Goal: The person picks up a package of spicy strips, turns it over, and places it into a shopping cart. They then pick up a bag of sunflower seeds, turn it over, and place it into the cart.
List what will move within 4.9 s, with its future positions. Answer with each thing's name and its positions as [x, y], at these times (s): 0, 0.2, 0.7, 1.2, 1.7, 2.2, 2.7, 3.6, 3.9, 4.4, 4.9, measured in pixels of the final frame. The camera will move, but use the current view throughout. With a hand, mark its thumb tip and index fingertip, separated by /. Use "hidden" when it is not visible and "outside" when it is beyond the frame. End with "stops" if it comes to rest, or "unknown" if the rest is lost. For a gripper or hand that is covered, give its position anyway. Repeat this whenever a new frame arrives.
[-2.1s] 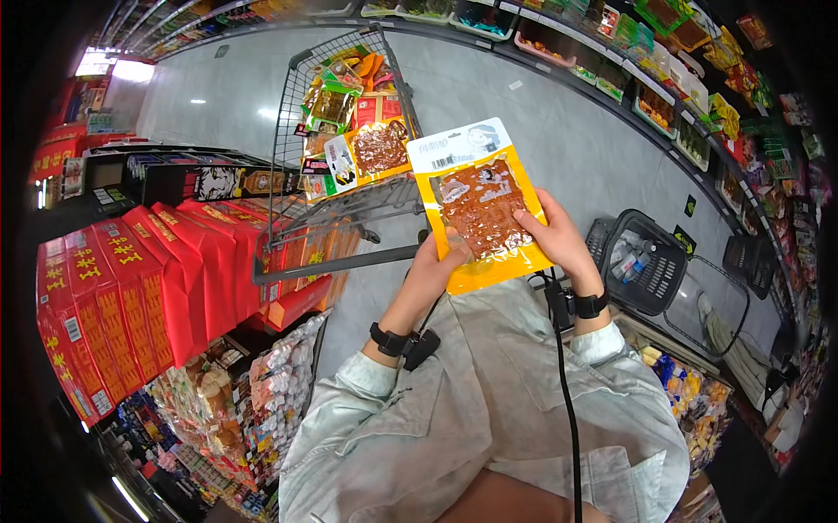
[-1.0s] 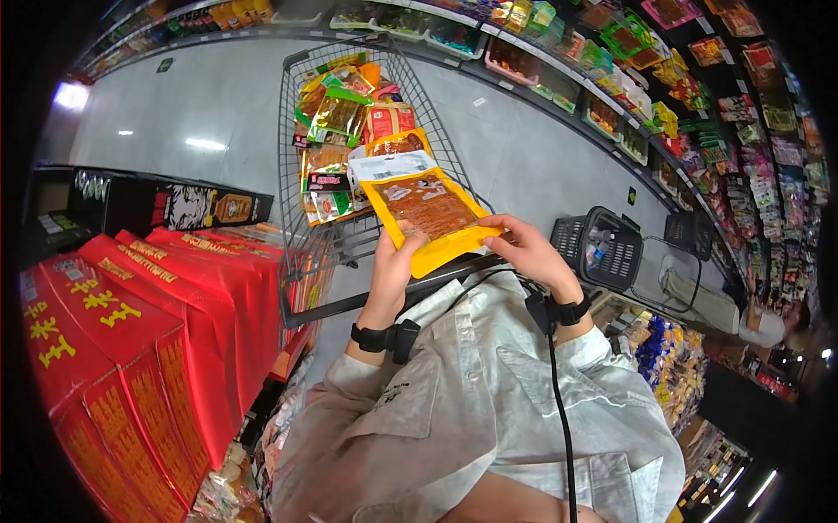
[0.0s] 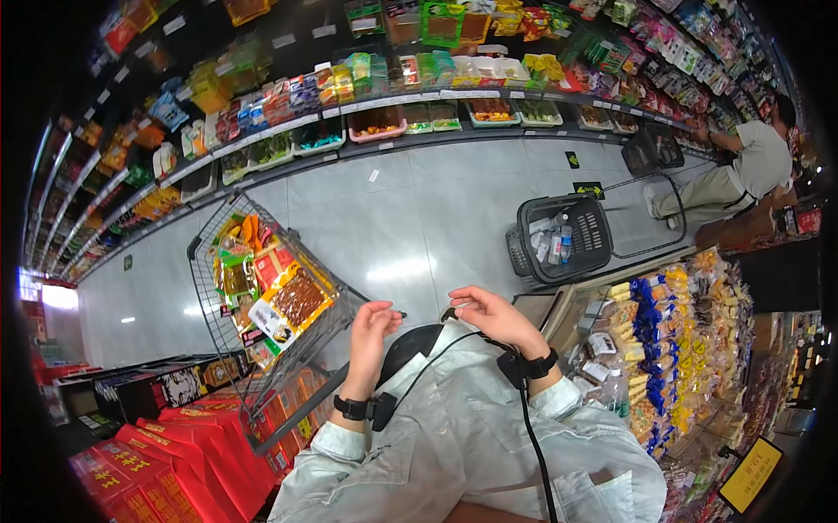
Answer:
left hand: [385, 311]/[390, 305] [444, 294]/[447, 288] [486, 242]/[491, 240] [466, 147]/[472, 147] [449, 122]/[454, 121] [486, 68]/[488, 70] [479, 63]/[482, 63] [355, 69]/[359, 68] [341, 71]/[344, 70] [321, 40]/[324, 39] [259, 24]/[261, 23]
right hand: [460, 313]/[452, 298] [502, 296]/[494, 281] [535, 262]/[528, 249] [526, 178]/[520, 169] [509, 129]/[504, 126] [516, 80]/[509, 79] [515, 71]/[509, 71] [416, 64]/[413, 64] [390, 52]/[386, 52] [361, 30]/[359, 32] [338, 32]/[339, 32]

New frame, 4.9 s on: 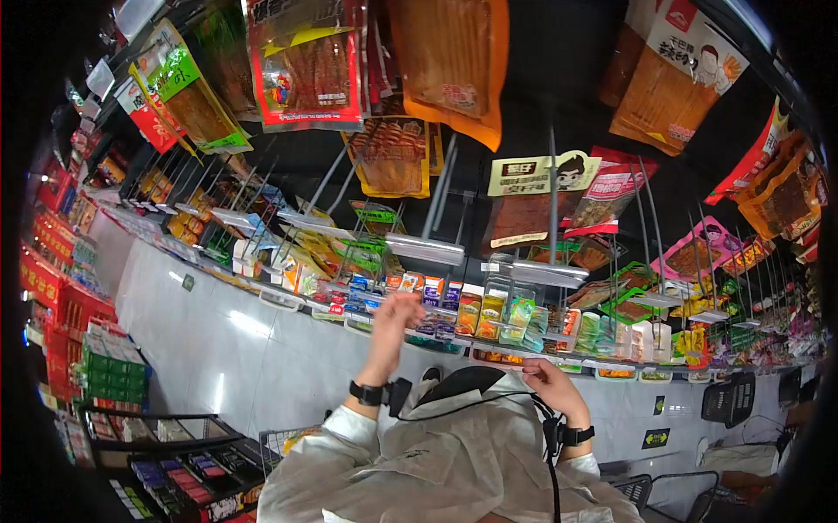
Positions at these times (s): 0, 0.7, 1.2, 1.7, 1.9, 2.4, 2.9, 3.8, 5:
yellow and red spicy gluten packet: [392, 157] [392, 157] [395, 160] [413, 168] [396, 171] [382, 243] [369, 290] [585, 463] [567, 474]
left hand: [410, 305]/[415, 300] [382, 189]/[362, 179] [384, 170]/[358, 151] [390, 167]/[372, 157] [377, 182]/[377, 174] [344, 242]/[349, 232] [331, 284]/[335, 267] [569, 470]/[574, 454] [530, 491]/[544, 482]
right hand: [526, 378]/[526, 367] [507, 417]/[515, 404] [513, 394]/[517, 380] [529, 392]/[532, 377] [527, 393]/[531, 379] [499, 399]/[504, 386] [500, 428]/[505, 414] [563, 506]/[572, 487] [551, 521]/[559, 510]

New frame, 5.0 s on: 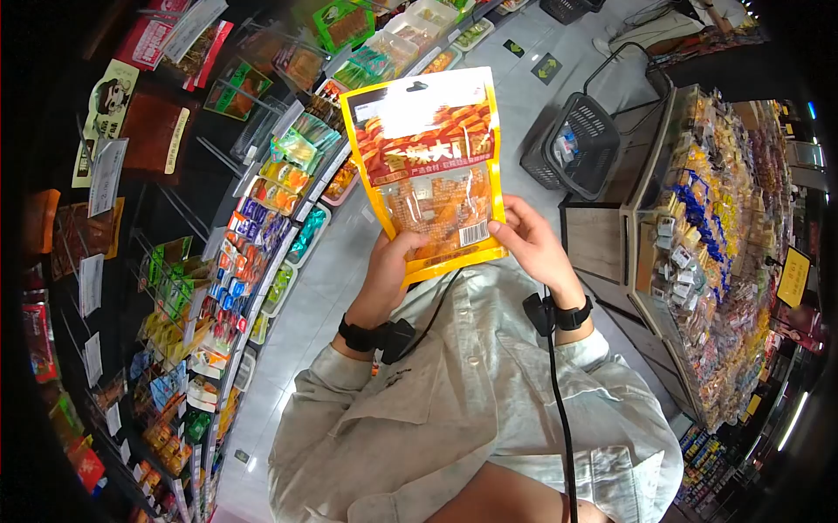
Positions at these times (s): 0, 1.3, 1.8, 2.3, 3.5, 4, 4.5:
yellow and red spicy gluten packet: [428, 177] [597, 99] [580, 71] [600, 123] [590, 327] [533, 376] [457, 430]
left hand: [421, 234]/[429, 208] [578, 133]/[571, 128] [577, 109]/[567, 102] [613, 160]/[597, 154] [604, 331]/[589, 323] [557, 364]/[543, 360] [481, 419]/[469, 416]
right hand: [489, 227]/[485, 207] [617, 146]/[610, 135] [613, 107]/[605, 101] [620, 129]/[607, 125] [621, 295]/[607, 291] [564, 333]/[544, 335] [467, 356]/[445, 362]

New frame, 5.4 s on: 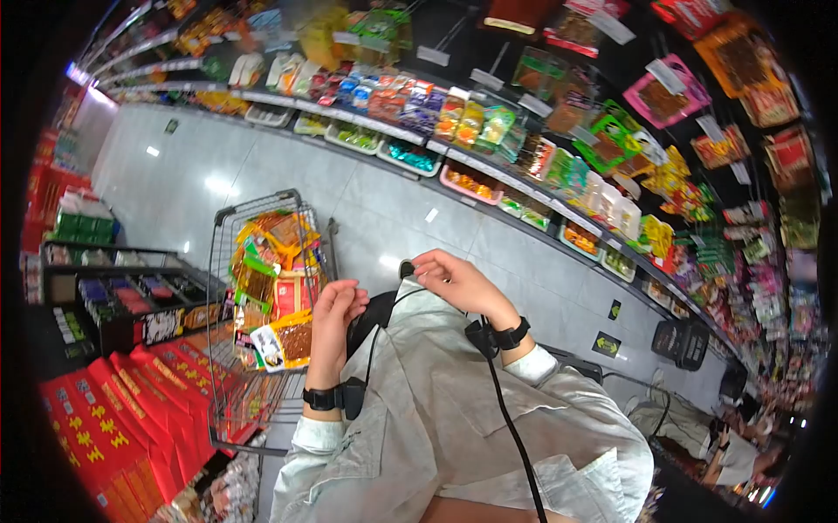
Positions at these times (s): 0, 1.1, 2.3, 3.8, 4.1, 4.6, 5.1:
orange snack packet with cartoon girl: hidden hidden [738, 61] [738, 61] [742, 62] [761, 88] [775, 122]
left hand: [349, 290]/[355, 284] [559, 301]/[562, 300] [636, 254]/[635, 258] [579, 120]/[581, 121] [574, 121]/[575, 121] [566, 124]/[568, 125] [572, 132]/[574, 134]
right hand: [423, 281]/[418, 265] [575, 334]/[573, 321] [633, 284]/[631, 275] [725, 101]/[731, 98] [737, 101]/[738, 96] [759, 133]/[761, 125] [777, 173]/[782, 160]

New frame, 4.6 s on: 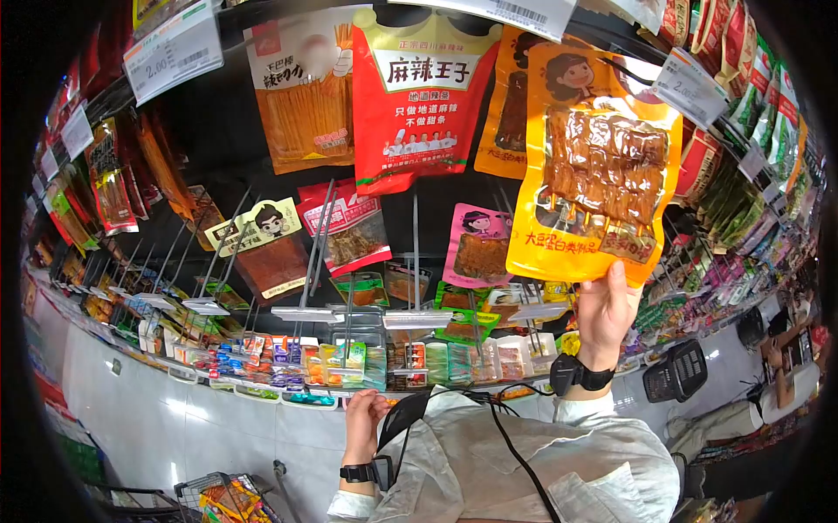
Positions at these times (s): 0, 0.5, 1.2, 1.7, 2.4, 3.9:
orange snack packet with cartoon girl: [597, 165] [641, 263] [506, 460] [464, 521] outside outside
left hand: [370, 395]/[374, 392] [377, 405]/[382, 404] [445, 462]/[468, 450] outside/[461, 514] outside outside
right hand: [622, 264]/[622, 239] [664, 361]/[675, 319] [540, 506]/[531, 496] outside outside outside

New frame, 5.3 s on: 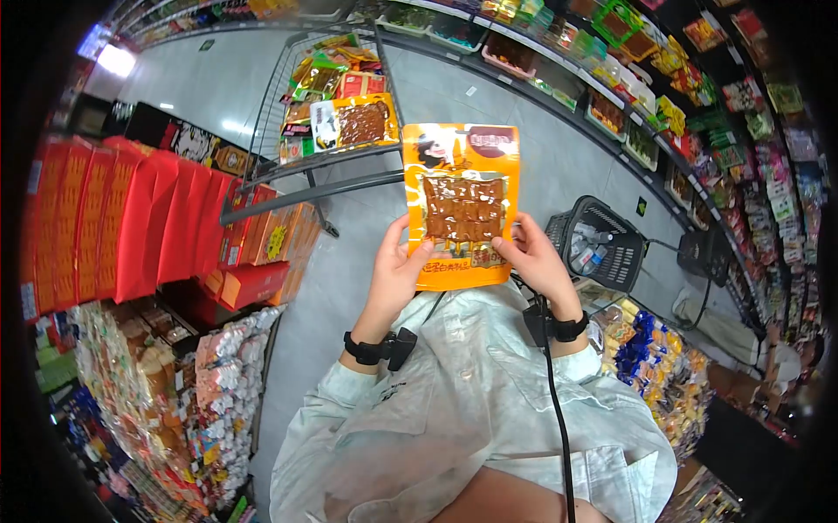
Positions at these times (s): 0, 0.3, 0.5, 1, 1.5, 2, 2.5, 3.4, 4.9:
orange snack packet with cartoon girl: [461, 207] [432, 213] [415, 207] [327, 125] [323, 131] [323, 131] [323, 131] hidden hidden
left hand: [431, 243]/[421, 216] [380, 244]/[375, 224] [359, 217]/[357, 202] [318, 113]/[319, 102] [356, 159]/[367, 156] [458, 163]/[464, 162] [603, 204]/[602, 208] [642, 87]/[641, 90] [762, 109]/[765, 107]
right hand: [496, 239]/[498, 217] [455, 239]/[461, 210] [437, 208]/[441, 185] [425, 109]/[427, 84] [428, 188]/[434, 175] [515, 199]/[517, 184] [611, 215]/[610, 205] [664, 122]/[661, 119] [765, 140]/[765, 138]

